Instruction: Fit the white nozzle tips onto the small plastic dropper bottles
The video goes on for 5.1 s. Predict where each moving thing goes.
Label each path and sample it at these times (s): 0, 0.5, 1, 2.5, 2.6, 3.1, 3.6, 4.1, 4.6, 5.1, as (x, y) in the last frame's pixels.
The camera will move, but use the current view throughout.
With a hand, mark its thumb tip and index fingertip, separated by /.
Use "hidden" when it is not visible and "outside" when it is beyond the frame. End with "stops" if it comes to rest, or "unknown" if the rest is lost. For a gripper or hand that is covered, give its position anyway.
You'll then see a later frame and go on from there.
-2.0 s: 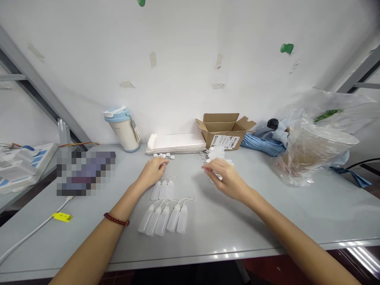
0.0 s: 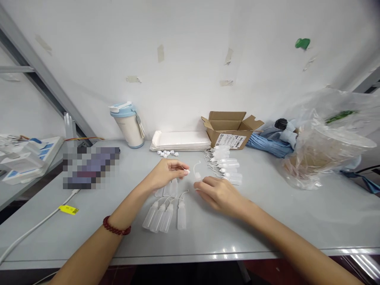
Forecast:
translucent plastic dropper bottle: (198, 180) (197, 182) (201, 180) (203, 179) (203, 179) (203, 179) (204, 177) (202, 171) stops
white nozzle tip: (187, 171) (192, 173) (195, 178) (195, 178) (195, 178) (195, 177) (196, 175) stops
left hand: (190, 172)/(189, 169) (194, 174)/(196, 173) (196, 176)/(197, 177) (199, 175)/(196, 182) (198, 173)/(194, 189) (200, 181)/(201, 181) (201, 180)/(199, 178) (196, 168)/(192, 182) (198, 170)/(199, 180) (200, 173)/(198, 180)
right hand: (200, 191)/(197, 191) (204, 191)/(203, 192) (206, 184)/(207, 181) (207, 178)/(209, 177) (206, 179)/(208, 178) (206, 178)/(209, 177) (207, 175)/(211, 175) (205, 176)/(203, 170) (207, 173)/(203, 177) (207, 173)/(206, 180)

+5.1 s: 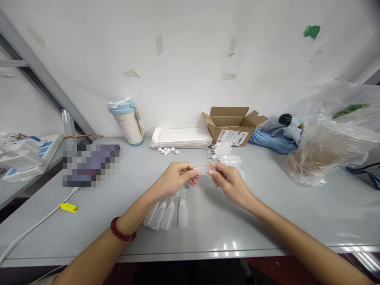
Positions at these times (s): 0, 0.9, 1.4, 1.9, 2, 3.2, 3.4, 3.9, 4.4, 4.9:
translucent plastic dropper bottle: (203, 171) (203, 170) (203, 170) (203, 170) (203, 170) (223, 147) stops
white nozzle tip: (196, 170) (196, 169) (196, 169) (196, 170) (195, 170) (214, 147) (215, 147) (215, 149) hidden hidden
white nozzle tip: hidden hidden hidden hidden hidden hidden hidden (166, 153) (168, 155) (178, 159)
left hand: (201, 170)/(199, 178) (197, 165)/(196, 178) (200, 173)/(199, 175) (198, 166)/(195, 179) (199, 167)/(195, 179) (169, 153)/(172, 150) (165, 155)/(171, 151) (165, 156)/(171, 156) (169, 157)/(173, 154) (181, 160)/(182, 156)
right hand: (208, 171)/(207, 177) (209, 170)/(204, 172) (210, 169)/(210, 178) (210, 169)/(205, 172) (210, 169)/(205, 172) (230, 148)/(227, 145) (235, 146)/(231, 142) (232, 151)/(229, 150) (211, 173)/(205, 167) (188, 228)/(180, 219)

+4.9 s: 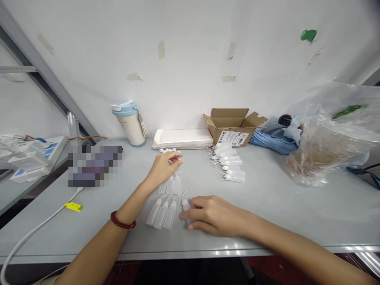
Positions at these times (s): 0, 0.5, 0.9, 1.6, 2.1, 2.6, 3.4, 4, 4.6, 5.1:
translucent plastic dropper bottle: (186, 211) (193, 187) (199, 179) (201, 177) (203, 175) stops
white nozzle tip: (180, 159) (183, 159) (190, 165) (195, 171) stops
left hand: (184, 160)/(184, 157) (187, 159)/(185, 157) (193, 166)/(193, 162) (197, 172)/(198, 172) (198, 171)/(195, 169) (200, 172)/(194, 169) (201, 172)/(202, 178) (202, 172)/(198, 176) (202, 171)/(199, 180) (201, 175)/(199, 179)
right hand: (191, 227)/(182, 218) (196, 201)/(191, 198) (201, 190)/(195, 186) (212, 182)/(206, 182) (208, 171)/(208, 172) (208, 171)/(208, 171) (209, 167)/(210, 171) (208, 172)/(204, 172) (211, 172)/(205, 170) (208, 169)/(216, 182)

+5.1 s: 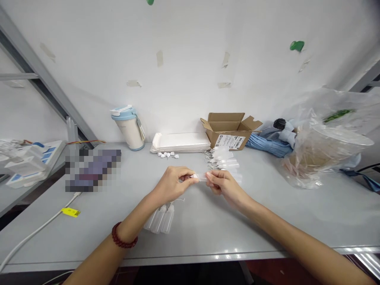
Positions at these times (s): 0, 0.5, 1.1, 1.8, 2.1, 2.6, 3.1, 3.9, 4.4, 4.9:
translucent plastic dropper bottle: (202, 177) (202, 176) (202, 173) (224, 149) (222, 150) (222, 152) hidden hidden hidden hidden
translucent plastic dropper bottle: (175, 190) (175, 190) (175, 190) (175, 190) (175, 190) (175, 190) (175, 190) (175, 190) (177, 189) (194, 182)
white nozzle tip: (195, 176) (196, 175) (196, 172) (216, 151) (214, 154) hidden hidden hidden hidden hidden
white nozzle tip: hidden hidden hidden hidden hidden (174, 159) (177, 161) (174, 158) (180, 161) (182, 164)
left hand: (198, 179)/(197, 182) (198, 172)/(192, 187) (196, 174)/(195, 177) (179, 160)/(181, 164) (181, 162)/(183, 160) (174, 159)/(178, 160) (177, 161)/(180, 158) (175, 158)/(175, 158) (182, 161)/(181, 161) (185, 165)/(184, 165)
right hand: (205, 172)/(213, 185) (207, 175)/(202, 175) (208, 171)/(204, 173) (233, 151)/(227, 146) (231, 152)/(227, 150) (237, 169)/(235, 167) (234, 174)/(232, 170) (182, 193)/(175, 189) (183, 192)/(177, 191) (194, 185)/(192, 186)

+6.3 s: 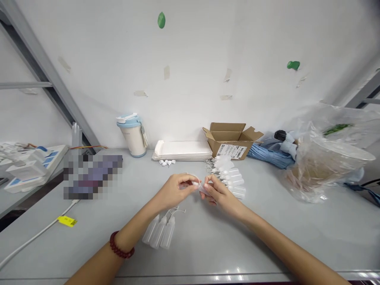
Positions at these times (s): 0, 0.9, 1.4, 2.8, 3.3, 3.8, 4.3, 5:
left hand: (197, 185)/(202, 186) (200, 182)/(196, 189) (198, 182)/(195, 192) (197, 177)/(192, 193) (200, 184)/(199, 189) (197, 176)/(196, 191) (200, 184)/(201, 185) (200, 182)/(196, 195)
right hand: (204, 183)/(207, 188) (206, 183)/(207, 186) (205, 183)/(208, 187) (204, 187)/(201, 182) (207, 180)/(203, 186) (206, 184)/(201, 179) (209, 179)/(206, 187) (208, 181)/(204, 186)

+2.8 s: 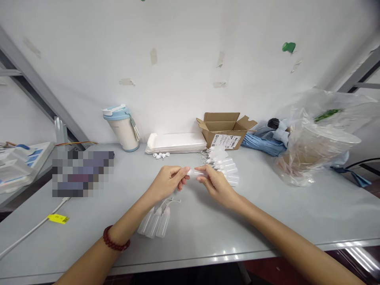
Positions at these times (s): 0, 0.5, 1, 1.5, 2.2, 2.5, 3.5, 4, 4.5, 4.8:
translucent plastic dropper bottle: (195, 173) (196, 174) (195, 173) (198, 173) (198, 173) (198, 168) (222, 155) (220, 150) hidden hidden
white nozzle tip: (189, 172) (190, 173) (188, 171) (191, 172) (192, 173) (190, 168) (213, 158) hidden hidden hidden
white nozzle tip: hidden hidden hidden hidden hidden hidden (157, 159) (155, 163) (164, 158) (166, 157)
left hand: (191, 167)/(187, 183) (193, 174)/(193, 180) (190, 167)/(190, 181) (193, 174)/(195, 176) (194, 173)/(190, 185) (187, 167)/(185, 176) (158, 162)/(162, 159) (155, 164)/(158, 163) (167, 159)/(166, 158) (167, 158)/(167, 157)
right hand: (198, 177)/(195, 173) (200, 171)/(197, 176) (200, 174)/(195, 170) (202, 169)/(200, 177) (202, 171)/(198, 176) (205, 167)/(201, 169) (229, 159)/(229, 159) (230, 152)/(232, 153) (183, 189)/(175, 182) (168, 196)/(163, 195)

